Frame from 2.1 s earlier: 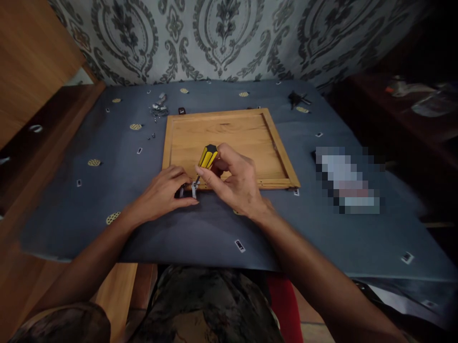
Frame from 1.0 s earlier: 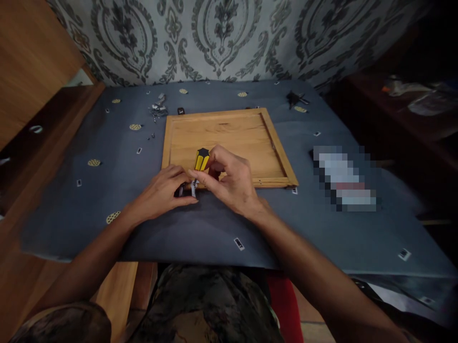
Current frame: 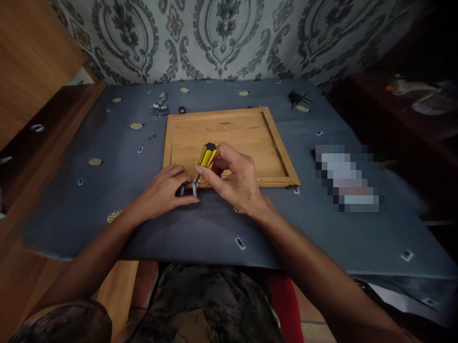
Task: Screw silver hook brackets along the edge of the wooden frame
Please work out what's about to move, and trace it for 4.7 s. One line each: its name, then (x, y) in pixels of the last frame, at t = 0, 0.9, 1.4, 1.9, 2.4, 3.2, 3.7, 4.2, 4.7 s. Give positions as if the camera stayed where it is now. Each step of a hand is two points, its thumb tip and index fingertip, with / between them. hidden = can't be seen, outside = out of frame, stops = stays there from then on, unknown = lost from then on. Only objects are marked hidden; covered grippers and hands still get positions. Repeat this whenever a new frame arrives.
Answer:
yellow and black screwdriver: (205, 161) (208, 169) (219, 161) (214, 163) (210, 166) (220, 159) (211, 162) (209, 162) (202, 165)
right hand: (191, 168)/(210, 171) (186, 176)/(205, 177) (201, 154)/(216, 161) (194, 163)/(208, 168) (193, 174)/(205, 177) (207, 151)/(223, 166) (195, 163)/(213, 173) (193, 166)/(209, 174) (191, 174)/(201, 174)

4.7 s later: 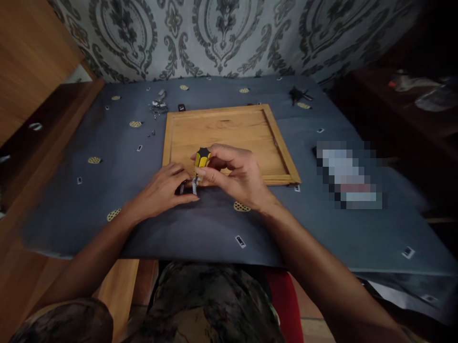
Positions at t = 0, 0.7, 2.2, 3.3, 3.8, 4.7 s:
yellow and black screwdriver: (201, 163) (204, 162) (208, 160) (204, 163) (213, 156) (215, 153)
right hand: (191, 172)/(201, 172) (186, 168)/(211, 169) (190, 165)/(206, 168) (184, 173)/(210, 175) (197, 156)/(218, 167) (200, 154)/(220, 165)

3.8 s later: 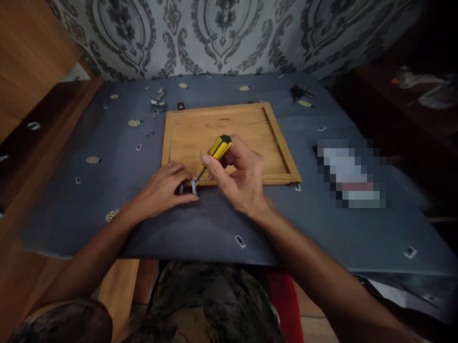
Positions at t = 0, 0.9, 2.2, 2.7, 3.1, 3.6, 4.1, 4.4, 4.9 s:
yellow and black screwdriver: (213, 155) (215, 152) (203, 163) (212, 158) (216, 153) (212, 154) (208, 156) stops
right hand: (196, 156)/(217, 166) (199, 153)/(220, 164) (187, 170)/(205, 176) (196, 161)/(210, 172) (199, 153)/(211, 164) (196, 155)/(207, 163) (193, 158)/(204, 165) (191, 159)/(205, 166) (190, 161)/(207, 169)

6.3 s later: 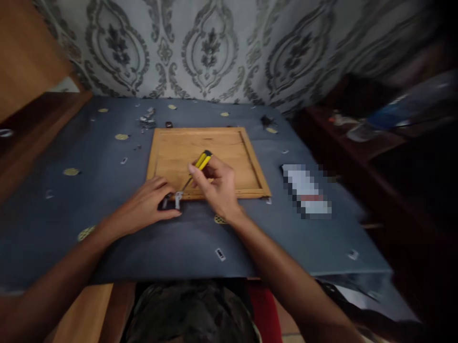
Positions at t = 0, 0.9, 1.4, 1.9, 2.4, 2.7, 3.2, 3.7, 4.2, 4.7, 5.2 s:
left hand: (181, 210)/(175, 199) (172, 191)/(166, 179) (154, 205)/(152, 188) (167, 215)/(167, 191) (168, 210)/(169, 192) (168, 210)/(168, 193) (166, 212)/(161, 186) (136, 180)/(139, 176) (167, 215)/(166, 188) (168, 211)/(168, 191) (168, 210)/(167, 192)
right hand: (186, 164)/(194, 174) (203, 153)/(205, 158) (202, 154)/(204, 159) (201, 153)/(204, 163) (202, 153)/(204, 163) (202, 154)/(203, 163) (202, 155)/(204, 164) (203, 154)/(202, 153) (198, 157)/(204, 159) stops

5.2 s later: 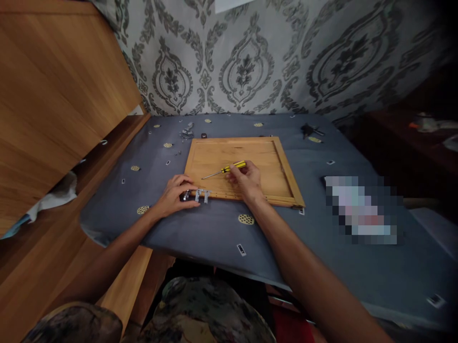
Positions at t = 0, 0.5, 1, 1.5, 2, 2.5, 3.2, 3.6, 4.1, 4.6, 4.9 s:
yellow and black screwdriver: (225, 170) (225, 172) (222, 171) (222, 173) (219, 166) (200, 165) (193, 171) (194, 172) (186, 172) (193, 172) (189, 173)
left hand: (198, 204)/(198, 190) (184, 183)/(187, 178) (173, 145)/(171, 141) (181, 161)/(184, 160) (190, 206)/(193, 188) (191, 205)/(191, 191) stops
right hand: (227, 163)/(235, 166) (230, 161)/(230, 160) (226, 174)/(226, 170) (222, 172)/(225, 168) (219, 166)/(226, 164) (200, 159)/(205, 162) (189, 168)/(199, 173) (190, 170)/(199, 174) (179, 172)/(191, 175) (182, 170)/(202, 176) (176, 171)/(190, 174)

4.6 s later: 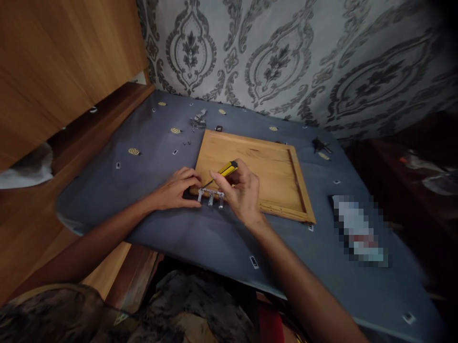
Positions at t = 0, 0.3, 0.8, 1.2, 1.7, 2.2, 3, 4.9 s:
yellow and black screwdriver: (220, 174) (216, 175) (214, 173) (211, 171) (211, 169) (220, 174) (236, 162) (234, 173)
right hand: (208, 170)/(229, 180) (203, 171)/(214, 175) (204, 173)/(209, 176) (199, 168)/(211, 176) (202, 164)/(213, 172) (215, 164)/(223, 170) (242, 151)/(244, 157) unknown

